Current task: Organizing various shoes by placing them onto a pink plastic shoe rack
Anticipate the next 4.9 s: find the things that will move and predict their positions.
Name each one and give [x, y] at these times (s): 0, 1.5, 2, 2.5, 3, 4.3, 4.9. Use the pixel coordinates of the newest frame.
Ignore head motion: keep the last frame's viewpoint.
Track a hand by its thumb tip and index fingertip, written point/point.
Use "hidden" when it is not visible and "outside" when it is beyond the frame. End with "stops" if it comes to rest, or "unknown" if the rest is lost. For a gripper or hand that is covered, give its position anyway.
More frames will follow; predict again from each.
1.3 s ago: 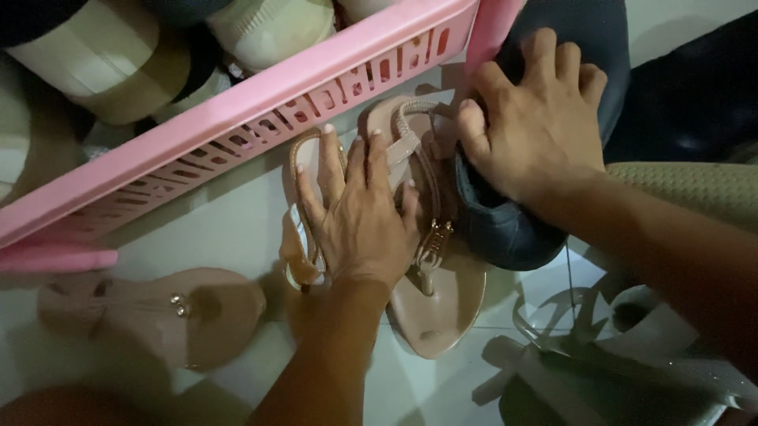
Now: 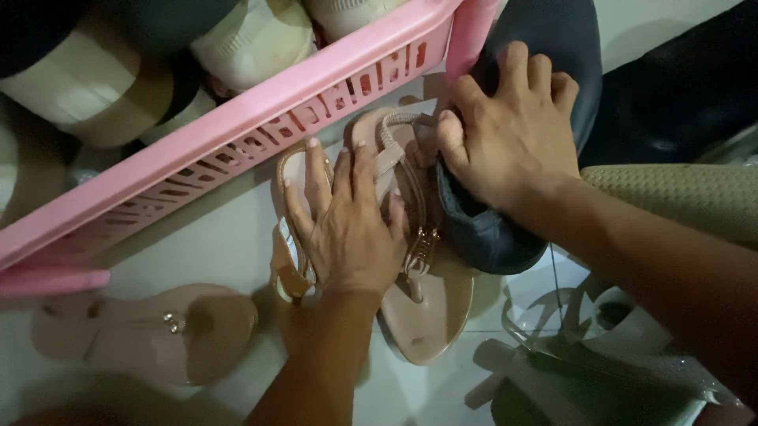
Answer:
black leather lace-up shoe: [523, 124] [505, 217] stops
right hand: [448, 122]/[462, 89] [433, 246]/[449, 208] [425, 241]/[442, 204] stops

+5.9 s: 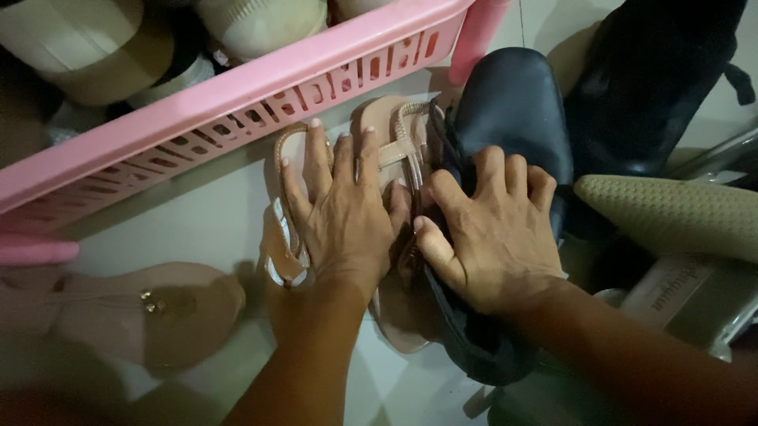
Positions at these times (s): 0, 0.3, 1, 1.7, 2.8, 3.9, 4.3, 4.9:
black leather lace-up shoe: [501, 213] [501, 212] [500, 211] [502, 212] [503, 212] [465, 319] [367, 329] [362, 287]
left hand: [398, 189]/[366, 128] [397, 188]/[366, 128] [398, 186]/[364, 127] [397, 187]/[366, 127] [391, 186]/[372, 127] [346, 285]/[329, 244] [391, 333]/[301, 201] [334, 292]/[303, 239]
right hand: [420, 230]/[441, 197] [418, 229]/[439, 195] [418, 227]/[438, 196] [419, 228]/[436, 197] [419, 226]/[439, 195] [409, 245]/[432, 233] [272, 262]/[302, 240] [369, 330]/[403, 203]

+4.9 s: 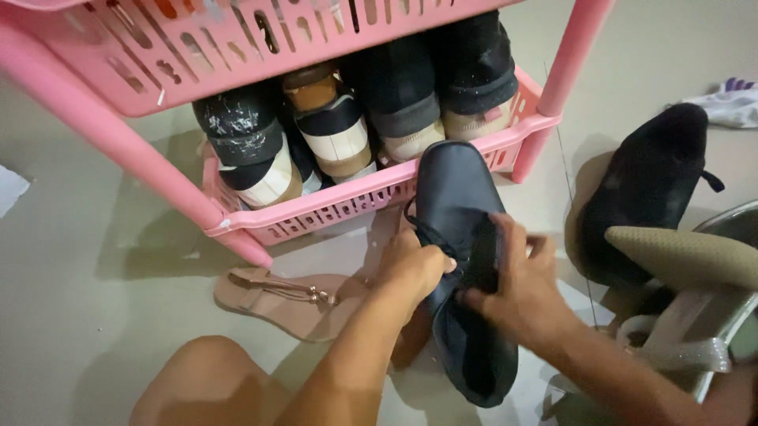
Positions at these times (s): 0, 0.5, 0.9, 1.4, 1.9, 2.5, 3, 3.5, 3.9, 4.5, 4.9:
black leather lace-up shoe: [465, 266] [468, 269] [473, 262] [477, 260] [465, 272] [462, 286] [474, 287] [439, 292] [431, 290] [437, 308] [440, 305]
left hand: [450, 264]/[425, 244] [490, 293]/[408, 215] [452, 270]/[414, 205] [432, 246]/[420, 211] [428, 232]/[414, 219] [421, 234]/[408, 216] [379, 224]/[415, 239] [313, 214]/[394, 203] [355, 229]/[400, 217] [370, 242]/[421, 235] [373, 240]/[421, 239]
right hand: [469, 294]/[492, 212] [476, 297]/[510, 235] [520, 272]/[537, 230] [528, 274]/[529, 236] [480, 266]/[514, 230] [490, 246]/[500, 264] [515, 243]/[537, 257] [489, 244]/[510, 249] [479, 249]/[494, 253] [460, 289]/[473, 232] [476, 318]/[457, 239]

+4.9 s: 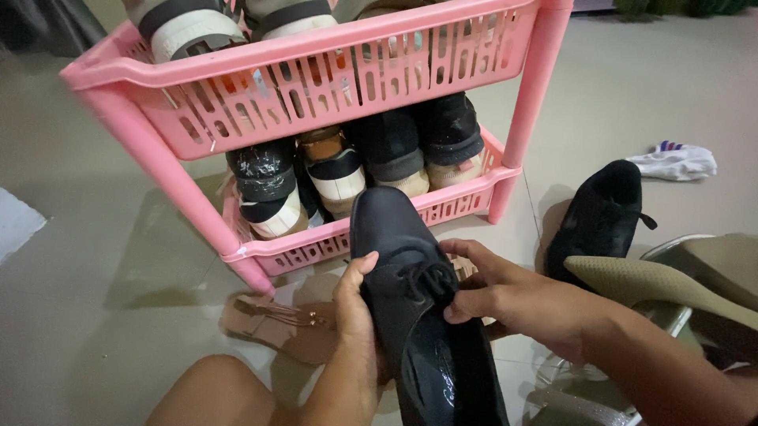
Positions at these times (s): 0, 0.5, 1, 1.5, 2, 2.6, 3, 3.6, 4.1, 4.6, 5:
black leather lace-up shoe: [423, 308] [419, 306] [415, 303] [417, 302] [415, 302] [416, 303] [420, 302] [439, 301] [428, 298] [413, 301] [414, 292]
left hand: [370, 255]/[407, 257] [364, 253]/[400, 255] [355, 252]/[401, 252] [356, 252]/[402, 254] [357, 251]/[394, 251] [357, 252]/[397, 252] [358, 251]/[397, 251] [434, 253]/[366, 238] [406, 289]/[374, 265] [406, 314]/[362, 273] [390, 260]/[379, 255]
right hand: [449, 310]/[436, 257] [436, 305]/[433, 259] [434, 315]/[434, 263] [431, 312]/[438, 264] [429, 308]/[435, 265] [431, 312]/[438, 264] [436, 305]/[438, 267] [450, 273]/[459, 253] [439, 301]/[452, 260] [438, 324]/[442, 253] [427, 321]/[439, 242]

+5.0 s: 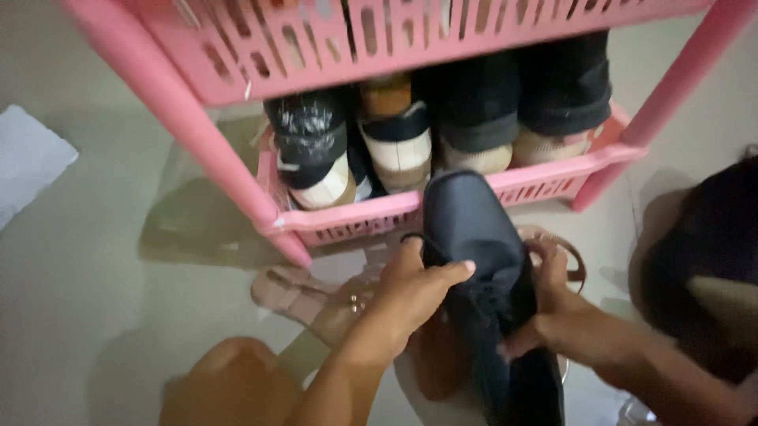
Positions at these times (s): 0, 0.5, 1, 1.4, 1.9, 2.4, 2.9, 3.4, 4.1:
black leather lace-up shoe: [491, 302] [455, 270] [445, 273] [444, 298] [452, 307] [483, 254] [495, 236] [570, 246] [584, 246]
left hand: [472, 264]/[451, 250] [411, 208]/[394, 214] [360, 198]/[340, 191] [391, 213]/[370, 183] [378, 226]/[366, 188] [417, 177]/[387, 190] [416, 162]/[410, 174] [392, 114]/[374, 95] [375, 169]/[393, 108]
right hand: [505, 339]/[523, 240] [491, 314]/[481, 205] [470, 300]/[451, 212] [446, 272]/[456, 206] [450, 290]/[467, 262] [485, 221]/[470, 247] [530, 199]/[504, 220] [596, 218]/[577, 231] [627, 211]/[579, 203]

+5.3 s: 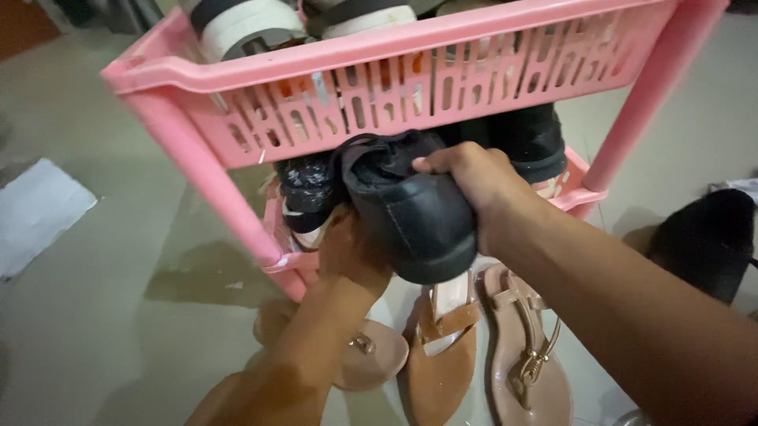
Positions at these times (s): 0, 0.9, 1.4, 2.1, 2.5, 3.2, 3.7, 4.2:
black leather lace-up shoe: [405, 201] [411, 183] [395, 162] [380, 157] [383, 166] [386, 163] [377, 165] [376, 162]
left hand: [395, 237]/[395, 203] [394, 237]/[385, 198] [388, 248]/[388, 226] [379, 240]/[383, 204] [392, 244]/[384, 189] [394, 248]/[382, 190] [395, 245]/[384, 182] [396, 243]/[383, 198]
right hand: [422, 163]/[421, 172] [432, 182]/[423, 170] [407, 152]/[408, 146] [375, 198]/[414, 127] [391, 201]/[413, 153] [396, 192]/[419, 169] [383, 172]/[409, 163] [386, 170]/[414, 159]

